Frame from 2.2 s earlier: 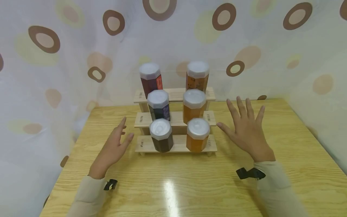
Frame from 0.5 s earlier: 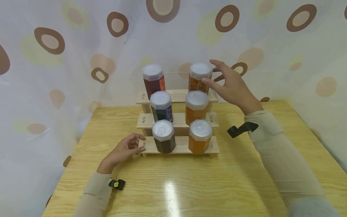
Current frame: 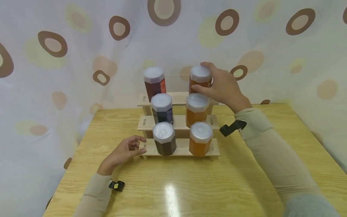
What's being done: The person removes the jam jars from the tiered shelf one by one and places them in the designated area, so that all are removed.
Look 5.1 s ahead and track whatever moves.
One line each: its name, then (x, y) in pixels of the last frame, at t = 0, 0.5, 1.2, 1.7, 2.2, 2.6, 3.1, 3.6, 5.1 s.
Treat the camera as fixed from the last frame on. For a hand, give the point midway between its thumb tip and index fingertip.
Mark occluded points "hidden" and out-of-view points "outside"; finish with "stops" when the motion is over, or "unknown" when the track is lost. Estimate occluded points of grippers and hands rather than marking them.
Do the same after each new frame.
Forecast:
amber jam jar with printed label: (200, 80) (204, 79) (227, 77) (248, 85) (263, 96) (267, 105) (265, 112) (263, 114) (258, 115)
right hand: (200, 77) (205, 74) (229, 68) (250, 77) (267, 88) (271, 97) (269, 105) (266, 108) (263, 108)

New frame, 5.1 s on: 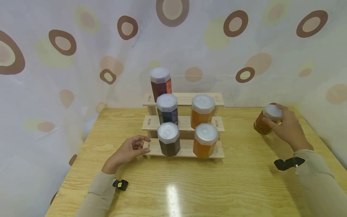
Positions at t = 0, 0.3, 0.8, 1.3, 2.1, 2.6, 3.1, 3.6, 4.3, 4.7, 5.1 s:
right hand: (270, 111) (275, 108) (272, 99) (258, 89) (234, 82) (225, 80) (216, 79) (205, 78) (192, 78) (186, 78) (178, 77)

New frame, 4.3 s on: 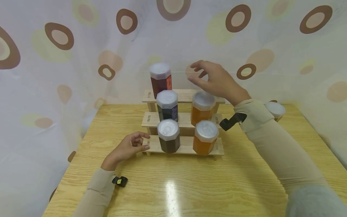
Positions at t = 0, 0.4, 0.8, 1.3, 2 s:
right hand: (193, 75) (187, 74) (178, 73) (171, 72) (162, 75)

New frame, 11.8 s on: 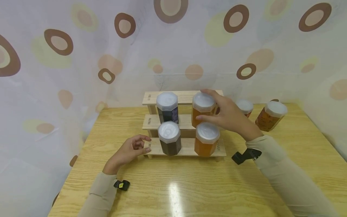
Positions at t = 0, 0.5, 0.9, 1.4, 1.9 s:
orange jam jar: (203, 109) (204, 109) (206, 109) (216, 107) (227, 108)
right hand: (202, 105) (202, 104) (205, 103) (215, 101) (227, 102)

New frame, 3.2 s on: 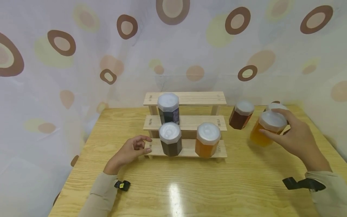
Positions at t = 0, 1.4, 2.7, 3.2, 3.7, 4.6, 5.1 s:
orange jam jar: (268, 128) (281, 136) stops
right hand: (268, 121) (280, 128) (271, 112) (240, 106) (215, 105) (184, 99) (174, 104)

